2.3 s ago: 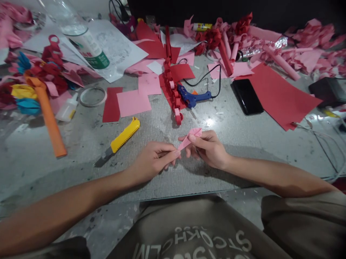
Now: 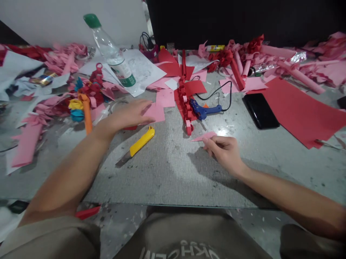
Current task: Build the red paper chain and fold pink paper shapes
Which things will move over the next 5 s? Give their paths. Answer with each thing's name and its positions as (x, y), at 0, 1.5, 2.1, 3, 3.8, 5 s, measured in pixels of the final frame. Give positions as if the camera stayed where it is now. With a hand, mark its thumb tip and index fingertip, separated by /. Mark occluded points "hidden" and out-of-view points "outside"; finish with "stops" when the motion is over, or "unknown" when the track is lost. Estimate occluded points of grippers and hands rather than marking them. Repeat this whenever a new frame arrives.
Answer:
pink rectangular paper sheet: (154, 113) (194, 140) (193, 141) (192, 150) (178, 124) (192, 147)
left hand: (155, 119)/(154, 103) (186, 146)/(181, 132) (190, 157)/(191, 130) (194, 159)/(195, 135) (170, 124)/(169, 124) (190, 153)/(185, 147)
right hand: (202, 137)/(209, 155) (202, 136)/(202, 143) (203, 137)/(200, 143) (196, 150)/(197, 145) (227, 124)/(214, 120) (197, 152)/(199, 147)

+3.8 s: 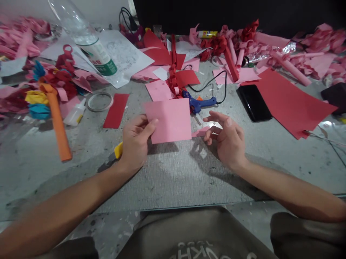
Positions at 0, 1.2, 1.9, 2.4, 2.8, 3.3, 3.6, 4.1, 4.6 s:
pink rectangular paper sheet: (169, 120) (187, 146) (190, 162) (191, 161) (191, 161) (190, 164) (190, 168) (190, 171) (189, 175)
left hand: (160, 120)/(159, 120) (185, 152)/(178, 146) (185, 150)/(185, 153) (188, 151)/(184, 156) (187, 151)/(184, 155) (187, 150)/(184, 158) (187, 153)/(184, 159) (186, 155)/(184, 160) (188, 157)/(185, 160)
right hand: (225, 118)/(210, 114) (192, 151)/(195, 145) (188, 159)/(190, 147) (188, 157)/(182, 154) (188, 157)/(184, 155) (188, 155)/(186, 157) (191, 150)/(198, 166) (191, 154)/(202, 166) (186, 163)/(209, 169)

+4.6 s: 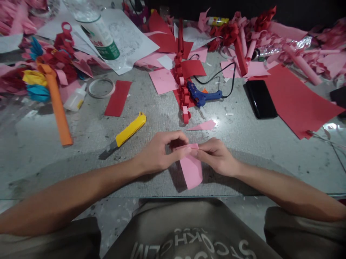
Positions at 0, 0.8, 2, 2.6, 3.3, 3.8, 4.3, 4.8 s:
pink rectangular paper sheet: (191, 166) (165, 129) (189, 132) (187, 129) (187, 128) (185, 128) (184, 127) (186, 161)
left hand: (190, 148)/(187, 151) (159, 107)/(157, 112) (189, 133)/(182, 143) (189, 133)/(182, 143) (190, 134)/(181, 142) (186, 132)/(177, 142) (186, 130)/(178, 139) (189, 152)/(184, 155)
right hand: (189, 155)/(210, 162) (192, 147)/(194, 164) (192, 138)/(194, 148) (190, 141)/(192, 150) (189, 140)/(190, 151) (191, 139)/(189, 151) (195, 137)/(191, 144) (189, 156)/(193, 165)

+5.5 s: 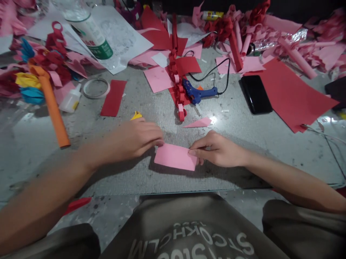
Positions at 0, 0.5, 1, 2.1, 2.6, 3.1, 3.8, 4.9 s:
pink rectangular paper sheet: (176, 157) (184, 144) (188, 140) (191, 148) (193, 156) (192, 159) (184, 158) (174, 149)
left hand: (161, 140)/(152, 145) (178, 128)/(175, 138) (184, 138)/(176, 145) (188, 145)/(182, 155) (188, 150)/(181, 162) (187, 153)/(180, 162) (181, 140)/(176, 151) (167, 130)/(158, 142)
right hand: (189, 154)/(195, 165) (195, 146)/(198, 155) (194, 138)/(195, 146) (189, 146)/(205, 156) (190, 145)/(207, 157) (190, 145)/(192, 151) (189, 154)/(199, 165) (189, 152)/(196, 154)

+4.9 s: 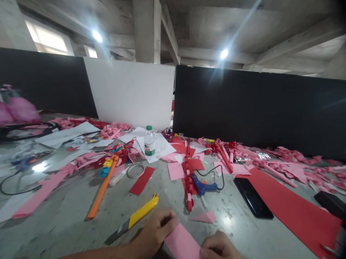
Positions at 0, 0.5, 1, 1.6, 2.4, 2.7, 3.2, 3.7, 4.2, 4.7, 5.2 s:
pink rectangular paper sheet: (183, 243) (184, 244) (185, 244) (193, 229) (202, 235) (200, 233) (201, 231) (203, 239) (195, 254) stops

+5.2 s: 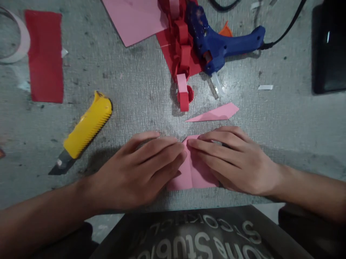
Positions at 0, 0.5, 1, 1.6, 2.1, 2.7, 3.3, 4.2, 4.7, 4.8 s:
left hand: (171, 168)/(185, 158) (170, 171)/(182, 160) (169, 168)/(181, 158) (170, 165)/(181, 157) (169, 166)/(182, 158) (170, 169)/(181, 163) (173, 170)/(183, 159) (159, 207)/(170, 197) (173, 181)/(181, 170) (171, 181)/(181, 170)
right hand: (207, 160)/(196, 164) (209, 160)/(198, 164) (209, 160)/(197, 160) (207, 158)/(198, 156) (204, 158)/(204, 160) (203, 157)/(196, 157) (204, 157)/(198, 157) (205, 155)/(198, 157) (207, 157)/(201, 160) (206, 157)/(202, 161)

